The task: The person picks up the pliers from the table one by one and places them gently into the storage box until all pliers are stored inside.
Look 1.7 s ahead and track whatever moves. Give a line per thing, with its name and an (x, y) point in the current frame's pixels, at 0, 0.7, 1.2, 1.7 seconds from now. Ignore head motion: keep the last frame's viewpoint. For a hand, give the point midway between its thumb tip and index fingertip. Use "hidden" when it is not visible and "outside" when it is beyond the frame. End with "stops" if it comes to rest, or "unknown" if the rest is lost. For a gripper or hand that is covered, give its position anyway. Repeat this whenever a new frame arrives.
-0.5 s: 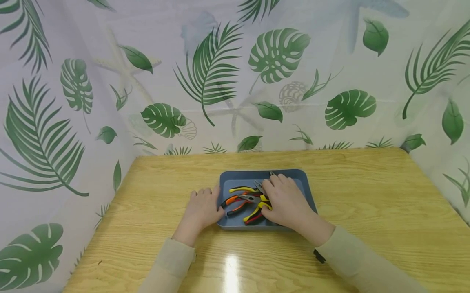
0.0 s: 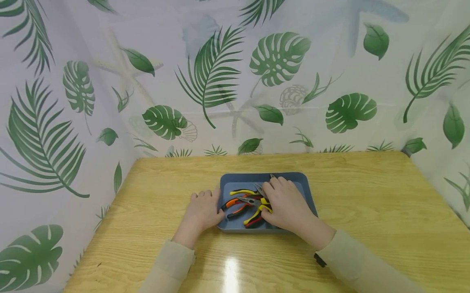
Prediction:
right hand: (272, 199) (276, 199) (280, 197) (289, 197)

